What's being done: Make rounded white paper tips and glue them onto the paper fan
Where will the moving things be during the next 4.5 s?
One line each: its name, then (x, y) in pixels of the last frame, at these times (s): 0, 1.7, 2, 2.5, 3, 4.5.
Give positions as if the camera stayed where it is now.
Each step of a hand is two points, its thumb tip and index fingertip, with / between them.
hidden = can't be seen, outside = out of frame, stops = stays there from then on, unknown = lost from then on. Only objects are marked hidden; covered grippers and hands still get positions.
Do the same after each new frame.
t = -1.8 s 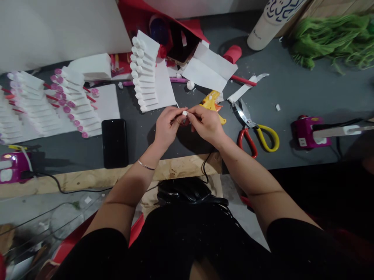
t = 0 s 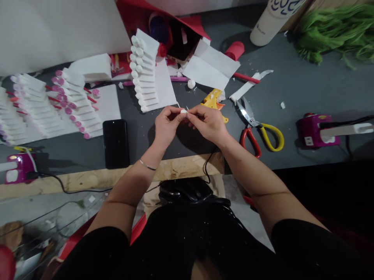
small white paper tip: (183, 112) (178, 104) (175, 100) (168, 102) (169, 104) (172, 113)
scissors with red and yellow handles: (255, 125) (255, 125) (251, 133) (261, 142) (184, 134) (218, 112)
left hand: (188, 114)/(182, 114) (176, 105)/(172, 107) (175, 104)/(171, 106) (170, 108)/(162, 109) (169, 109)/(161, 111) (176, 114)/(172, 115)
right hand: (183, 114)/(184, 119) (246, 120)/(240, 115) (249, 142)/(251, 129) (242, 147)/(253, 127) (185, 137)/(191, 122) (212, 118)/(219, 108)

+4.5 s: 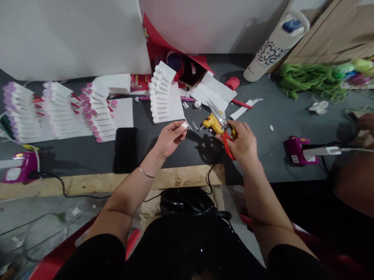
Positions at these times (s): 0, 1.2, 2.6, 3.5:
small white paper tip: (185, 125) (183, 125) (177, 118) (178, 118)
scissors with red and yellow handles: (225, 127) (243, 133) stops
yellow hot glue gun: (212, 123) (210, 120) (226, 109) hidden
crumpled white paper scrap: hidden hidden (186, 114) (189, 124)
left hand: (189, 126)/(184, 127) (185, 127)/(184, 126) (180, 121)/(179, 118) (180, 119)/(178, 117)
right hand: (217, 132)/(222, 125) (211, 130)/(213, 121) (221, 118)/(217, 120) unknown

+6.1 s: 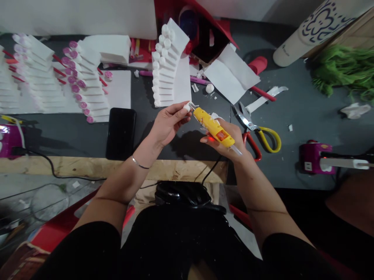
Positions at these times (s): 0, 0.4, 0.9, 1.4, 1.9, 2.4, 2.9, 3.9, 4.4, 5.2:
small white paper tip: (187, 107) (187, 106) (188, 107) (182, 102) (185, 106) (185, 111) (188, 118) (184, 109) stops
yellow hot glue gun: hidden (214, 128) (214, 128) (218, 125) (229, 108) (220, 112) (216, 112) (213, 111) (215, 132) (211, 133)
left hand: (190, 109)/(189, 105) (189, 108)/(187, 103) (191, 109)/(188, 106) (184, 103)/(181, 99) (186, 106)/(183, 106) (193, 112)/(184, 116) (199, 120)/(186, 121) (189, 107)/(182, 110) (184, 104)/(180, 108) (186, 107)/(185, 111)

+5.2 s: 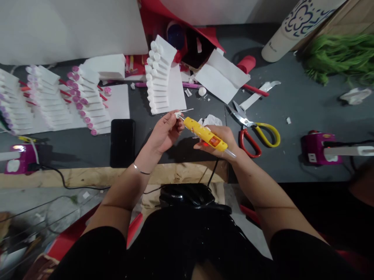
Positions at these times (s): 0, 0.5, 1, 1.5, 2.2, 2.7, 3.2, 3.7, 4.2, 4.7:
small white paper tip: (177, 115) (177, 114) (175, 113) (177, 115) (173, 112) (142, 53) (154, 36) (152, 45) hidden hidden
yellow hot glue gun: (205, 135) (204, 135) (220, 120) (204, 120) (199, 120) stops
left hand: (180, 112)/(179, 116) (180, 111)/(178, 116) (177, 109)/(175, 116) (179, 115)/(175, 115) (176, 110)/(172, 114) (149, 53)/(136, 49) (150, 43)/(152, 34) (151, 48)/(154, 43) (151, 45)/(155, 47) (150, 43)/(150, 34)
right hand: (190, 149)/(204, 144) (189, 150)/(204, 144) (199, 135)/(209, 131) (204, 130)/(205, 108) (205, 121)/(202, 111) (176, 89)/(176, 77) (165, 64)/(165, 62) (162, 64)/(164, 64) (163, 65)/(167, 64) (164, 65)/(168, 66)

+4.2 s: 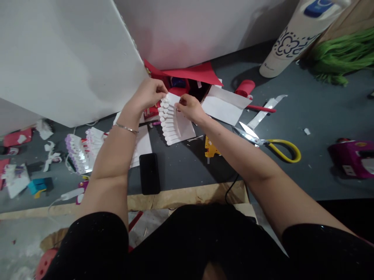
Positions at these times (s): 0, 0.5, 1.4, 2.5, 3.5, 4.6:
left hand: (163, 98)/(166, 98) (162, 96)/(162, 90) (177, 109)/(176, 103) (178, 98)/(176, 103) (177, 96)/(178, 99) (173, 102)/(178, 97)
right hand: (173, 106)/(176, 105) (175, 106)/(177, 106) (175, 100)/(169, 103) (182, 102)/(178, 101) (177, 97)/(170, 100) (185, 99)/(179, 101)

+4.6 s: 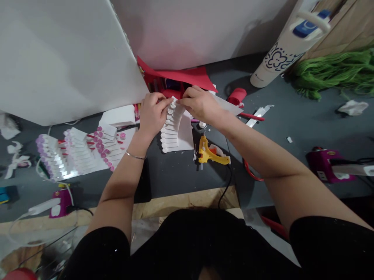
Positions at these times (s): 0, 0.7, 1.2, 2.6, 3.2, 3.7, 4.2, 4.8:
left hand: (168, 106)/(173, 100) (170, 106)/(171, 102) (175, 121)/(166, 101) (176, 120)/(166, 101) (176, 120)/(166, 101) (162, 112)/(160, 108) (222, 197)/(220, 180) (272, 256)/(264, 202)
right hand: (181, 104)/(174, 105) (180, 108)/(172, 109) (169, 104)/(168, 108) (165, 103)/(170, 102) (172, 103)/(169, 104) (178, 98)/(175, 104) (217, 162)/(212, 159) (273, 189)/(245, 153)

